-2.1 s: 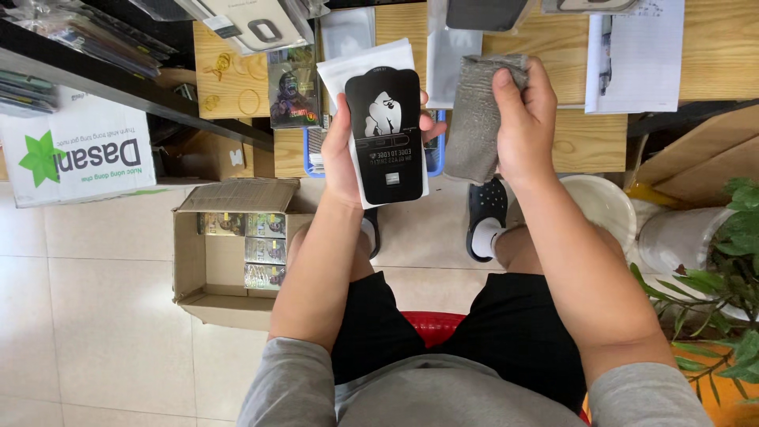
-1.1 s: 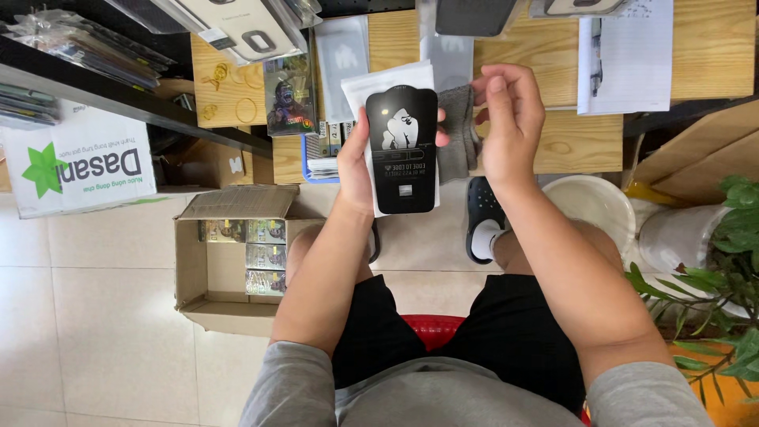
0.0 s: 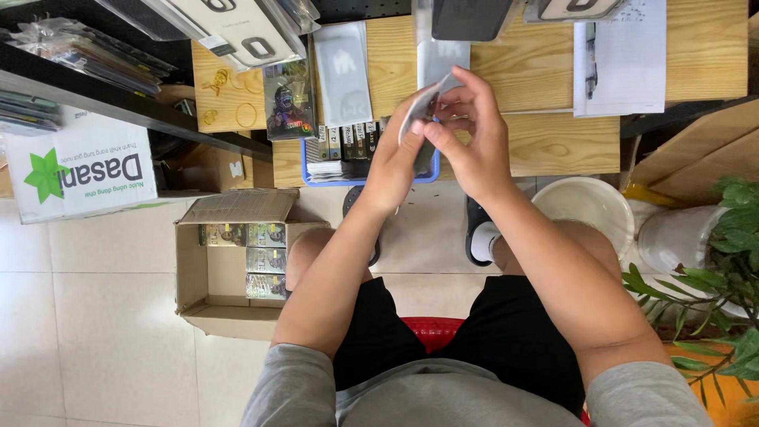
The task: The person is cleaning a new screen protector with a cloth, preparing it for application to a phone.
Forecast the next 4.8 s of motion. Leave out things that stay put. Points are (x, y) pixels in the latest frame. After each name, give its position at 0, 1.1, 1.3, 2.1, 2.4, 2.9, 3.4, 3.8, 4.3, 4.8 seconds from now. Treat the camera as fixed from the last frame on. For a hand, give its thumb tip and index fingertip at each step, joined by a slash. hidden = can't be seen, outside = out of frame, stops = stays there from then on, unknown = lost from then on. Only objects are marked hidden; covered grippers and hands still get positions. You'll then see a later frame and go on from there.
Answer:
black screen protector with gorilla print: (425, 119) (471, 137) (469, 144) (435, 167) (430, 161) (430, 157) (366, 120) (351, 117) stops
white paper sleeve: (420, 111) (422, 156) (421, 168) (431, 166) (428, 159) (429, 156) (360, 116) (346, 113) stops
gray cleaning cloth: (426, 154) (472, 193) (482, 199) (484, 198) (476, 187) (473, 181) (424, 127) (415, 129) stops
left hand: (418, 123)/(435, 90) (407, 118)/(451, 116) (417, 123)/(455, 124) (397, 122)/(475, 148) (398, 112)/(468, 135) (404, 114)/(468, 135) (321, 102)/(409, 91) (308, 108)/(387, 88) (304, 114)/(383, 84) (302, 117)/(364, 83)
right hand: (426, 126)/(452, 72) (537, 81)/(489, 59) (527, 85)/(483, 62) (477, 101)/(447, 81) (475, 101)/(462, 87) (461, 107)/(465, 108) (456, 101)/(448, 118) (436, 132)/(425, 129) (414, 149)/(425, 143) (431, 124)/(433, 133)

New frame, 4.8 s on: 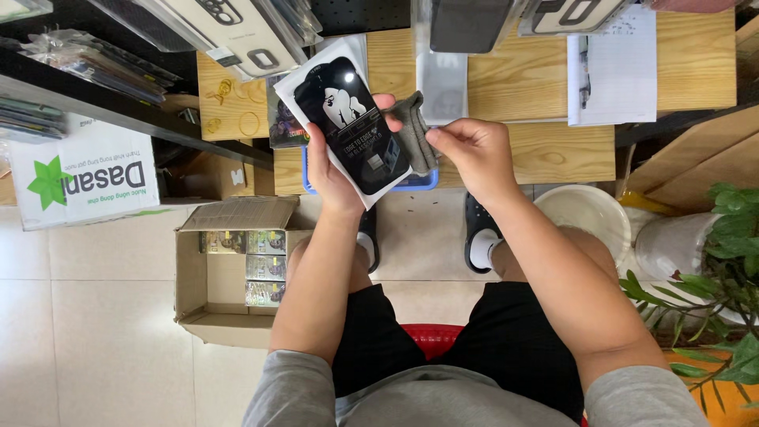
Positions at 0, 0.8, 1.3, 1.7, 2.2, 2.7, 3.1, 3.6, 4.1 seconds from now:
black screen protector with gorilla print: (352, 126) (369, 130) (361, 132) (374, 139) (359, 128) (419, 152) (404, 144) (400, 145) (427, 166)
white paper sleeve: (346, 122) (363, 127) (354, 127) (367, 134) (352, 123) (409, 145) (395, 136) (392, 138) (414, 156)
gray cleaning cloth: (413, 133) (435, 126) (425, 135) (428, 147) (446, 137) (454, 123) (432, 134) (435, 131) (445, 123)
left hand: (305, 125)/(365, 93) (329, 118)/(408, 107) (315, 128)/(404, 111) (334, 137)/(411, 120) (309, 109)/(401, 103) (406, 118)/(431, 114) (371, 118)/(402, 103) (372, 124)/(396, 120) (418, 131)/(440, 116)
right hand: (430, 132)/(432, 141) (445, 113)/(445, 114) (436, 129)/(432, 100) (435, 133)/(430, 104) (461, 94)/(446, 104) (444, 106)/(469, 112) (429, 128)/(446, 126) (433, 119)/(446, 120) (444, 117)/(457, 114)

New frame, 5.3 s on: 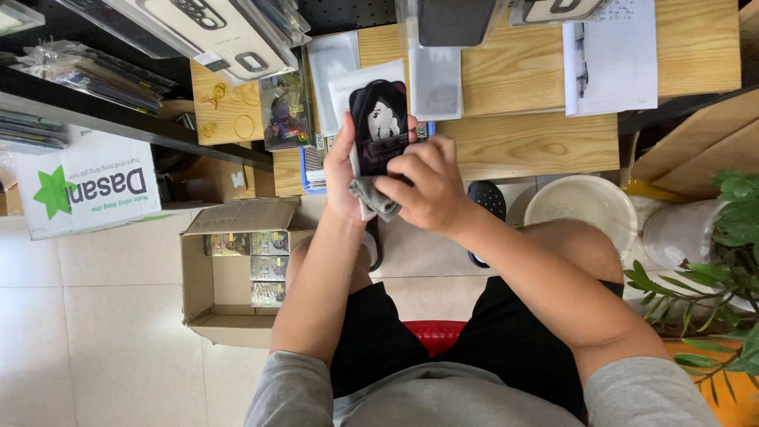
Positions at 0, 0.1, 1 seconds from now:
black screen protector with gorilla print: (381, 139) (370, 135) (405, 168)
white paper sleeve: (372, 130) (360, 128) (398, 150)
gray cleaning cloth: (375, 197) (369, 209) (418, 115)
left hand: (341, 112)/(405, 112) (331, 113)/(398, 111) (383, 118)/(418, 118)
right hand: (378, 178)/(377, 185) (376, 183)/(372, 199) (409, 135)/(397, 105)

